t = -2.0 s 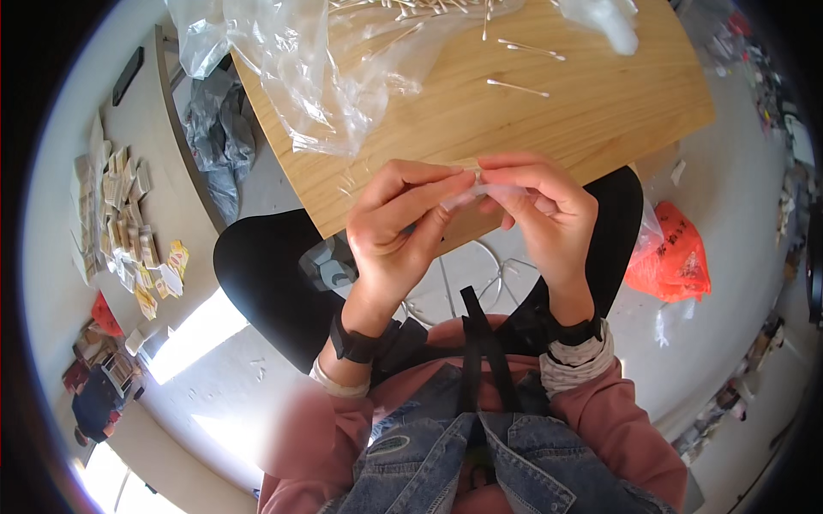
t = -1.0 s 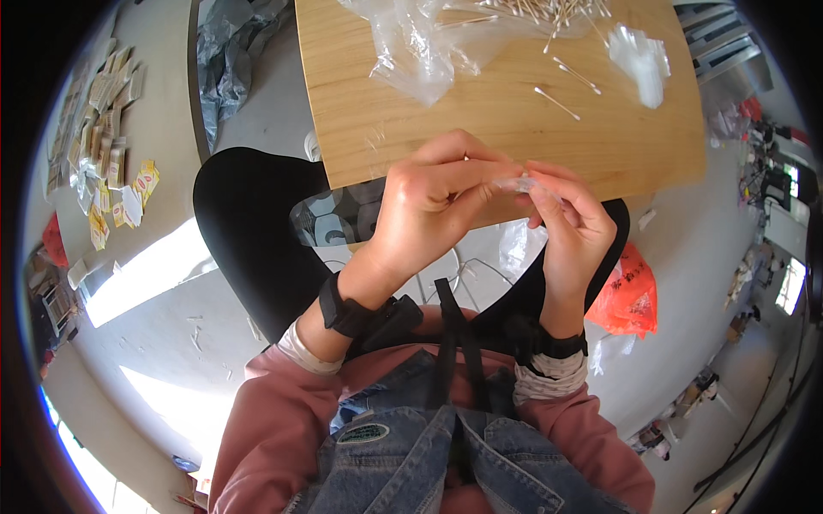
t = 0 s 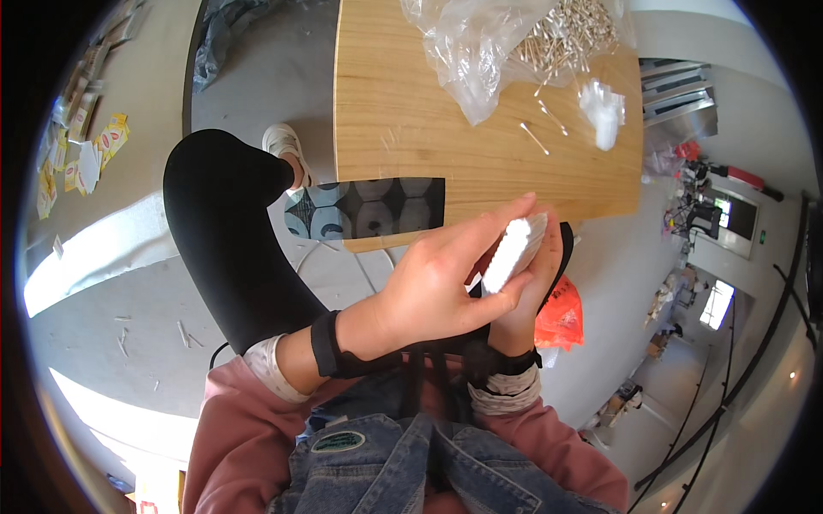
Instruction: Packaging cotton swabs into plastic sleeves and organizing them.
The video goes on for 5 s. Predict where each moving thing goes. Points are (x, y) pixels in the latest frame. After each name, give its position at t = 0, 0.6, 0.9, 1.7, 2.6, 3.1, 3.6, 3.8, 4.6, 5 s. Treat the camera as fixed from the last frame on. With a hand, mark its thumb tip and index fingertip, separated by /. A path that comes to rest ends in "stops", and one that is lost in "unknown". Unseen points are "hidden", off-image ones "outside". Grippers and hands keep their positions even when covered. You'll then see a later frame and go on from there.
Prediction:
clear cotton swab pack with yellow label: (516, 253) (520, 285) (522, 278) (507, 267) (527, 270) (517, 226) (517, 226) (515, 234) (527, 256) (529, 269)
left hand: (518, 280)/(529, 194) (503, 314)/(544, 230) (498, 306)/(546, 227) (510, 284)/(503, 251) (516, 296)/(522, 244) (493, 232)/(513, 185) (486, 210)/(502, 181) (501, 240)/(507, 195) (498, 274)/(521, 234) (506, 286)/(525, 242)
right hand: (556, 215)/(524, 224) (515, 225)/(499, 230) (496, 231)/(475, 234) (563, 247)/(515, 256) (558, 227)/(523, 248) (587, 226)/(548, 235) (527, 255)/(535, 250) (540, 254)/(555, 248) (565, 265)/(571, 253) (587, 276)/(577, 264)

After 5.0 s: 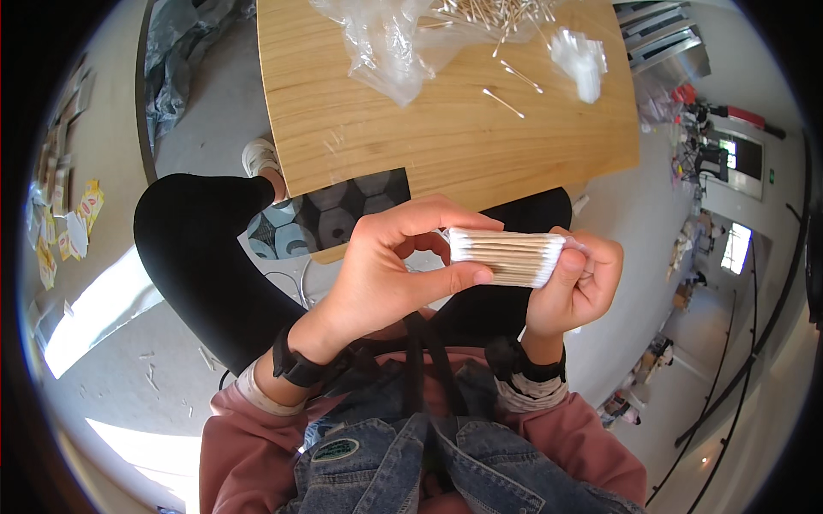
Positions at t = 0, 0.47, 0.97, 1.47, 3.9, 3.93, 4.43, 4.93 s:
clear cotton swab pack with yellow label: (507, 257) (507, 265) (498, 277) (515, 279) (487, 270) (487, 270) (486, 262) (494, 253)
left hand: (482, 279)/(495, 226) (463, 267)/(476, 230) (432, 244)/(445, 226) (438, 268)/(462, 239) (457, 292)/(490, 264) (456, 291)/(491, 264) (455, 282)/(489, 263) (444, 272)/(476, 246)
right hand: (576, 256)/(566, 242) (576, 251)/(571, 242) (552, 240)/(551, 240) (550, 212)/(538, 219) (523, 286)/(547, 281) (522, 282)/(547, 281) (516, 281)/(536, 294) (514, 280)/(534, 291)

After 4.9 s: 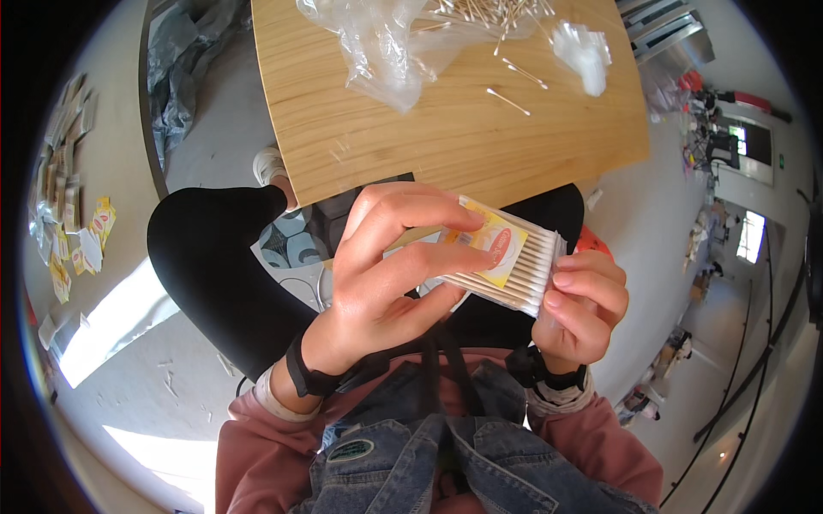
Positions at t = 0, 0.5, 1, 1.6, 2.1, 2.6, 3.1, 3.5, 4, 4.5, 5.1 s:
clear cotton swab pack with yellow label: (503, 256) (506, 252) (492, 241) (498, 267) (487, 283) (474, 290) (487, 277) (509, 271) (503, 302) (517, 328) (511, 326)
left hand: (454, 276)/(484, 250) (467, 261)/(480, 235) (476, 257)/(474, 225) (487, 282)/(488, 248) (462, 278)/(474, 266) (456, 281)/(454, 268) (461, 270)/(469, 257) (470, 274)/(490, 259) (469, 317)/(488, 291) (444, 320)/(479, 306) (469, 334)/(491, 323)
right hand: (525, 282)/(544, 294) (520, 285)/(536, 287) (535, 246)/(544, 233) (549, 237)/(549, 234) (508, 259)/(521, 256) (471, 262)/(489, 261) (489, 248)/(501, 249) (565, 256)/(560, 250) (526, 347)/(547, 299) (530, 395)/(568, 365) (501, 371)/(530, 337)

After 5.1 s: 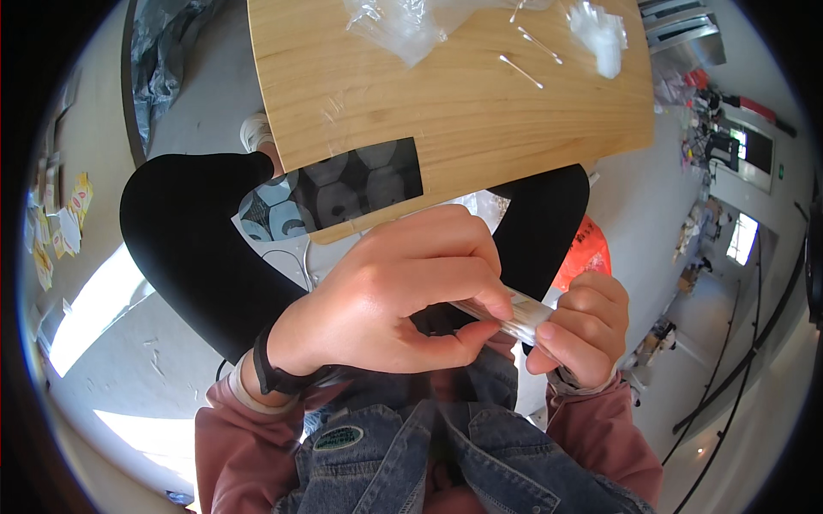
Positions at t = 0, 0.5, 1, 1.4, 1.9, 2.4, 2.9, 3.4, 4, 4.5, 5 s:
clear cotton swab pack with yellow label: (518, 314) (462, 311) (470, 309) (482, 307) (493, 279) (519, 271) (518, 278) (513, 241) (511, 240) (524, 296) (512, 328)
left hand: (471, 321)/(498, 310) (457, 310)/(463, 300) (460, 308)/(459, 294) (461, 312)/(465, 299) (466, 272)/(465, 263) (480, 265)/(501, 245) (480, 282)/(513, 244) (475, 245)/(503, 212) (474, 263)/(499, 226) (466, 312)/(493, 299) (457, 342)/(466, 330)
right hand: (504, 362)/(539, 328) (472, 335)/(493, 300) (465, 325)/(488, 294) (477, 331)/(503, 287) (472, 280)/(501, 256) (544, 286)/(569, 256) (519, 340)/(557, 311) (527, 256)/(549, 253) (516, 279)/(549, 249) (511, 351)/(542, 336) (490, 366)/(518, 359)

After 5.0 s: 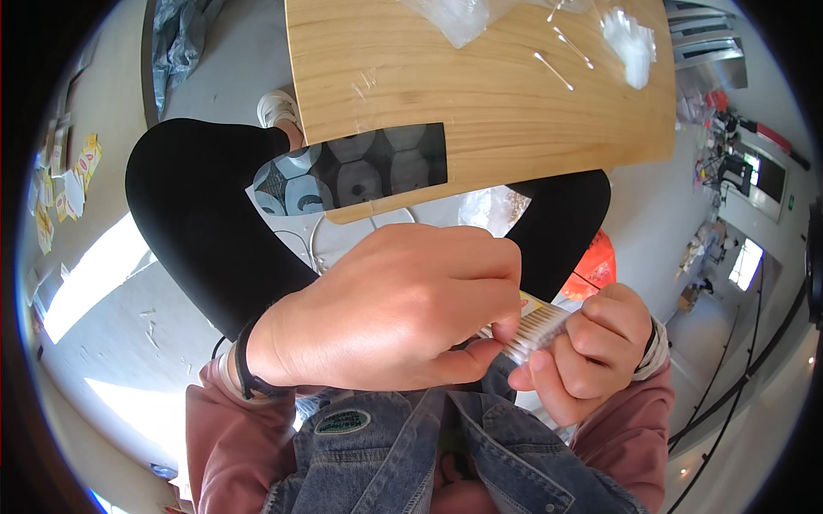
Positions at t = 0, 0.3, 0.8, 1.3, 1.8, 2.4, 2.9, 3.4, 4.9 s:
clear cotton swab pack with yellow label: (532, 326) (534, 333) (522, 339) (523, 335) (530, 324) (561, 273) (535, 181) (511, 139) (527, 133)
left hand: (473, 337)/(487, 325) (479, 338)/(493, 327) (475, 351)/(488, 339) (485, 348)/(490, 334) (487, 310)/(494, 307) (515, 279)/(542, 255) (495, 191)/(513, 164) (480, 157)/(505, 128) (507, 161)/(530, 147)
right hand: (505, 364)/(536, 360) (510, 364)/(537, 363) (501, 371)/(527, 363) (502, 362)/(531, 350) (502, 358)/(534, 332) (548, 317)/(592, 262) (548, 199)/(563, 188) (528, 159)/(538, 147) (535, 152)/(544, 144)

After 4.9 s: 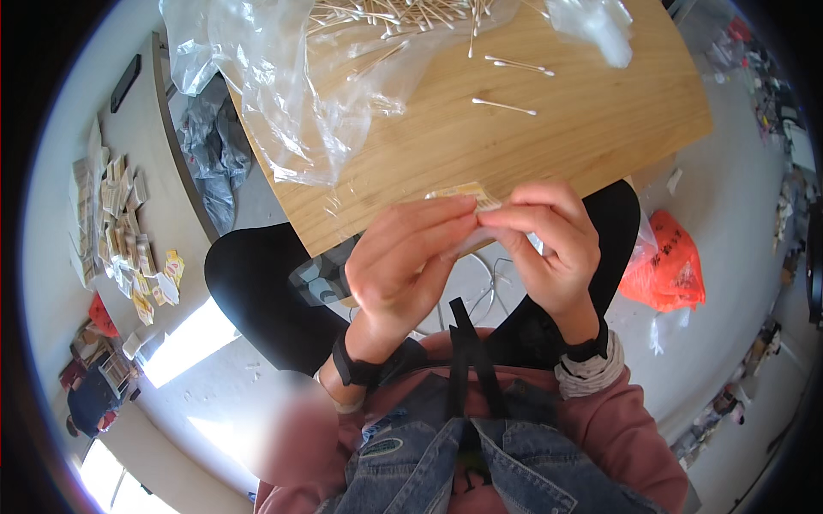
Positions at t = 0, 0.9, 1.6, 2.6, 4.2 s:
clear cotton swab pack with yellow label: (468, 202) (486, 232) (484, 255) (505, 333) (468, 323)
left hand: (461, 233)/(468, 218) (466, 243)/(471, 233) (486, 296)/(460, 221) (490, 369)/(478, 283) (446, 345)/(441, 326)
right hand: (486, 216)/(485, 208) (497, 230)/(498, 219) (548, 223)/(537, 217) (508, 242)/(492, 258) (509, 297)/(520, 289)

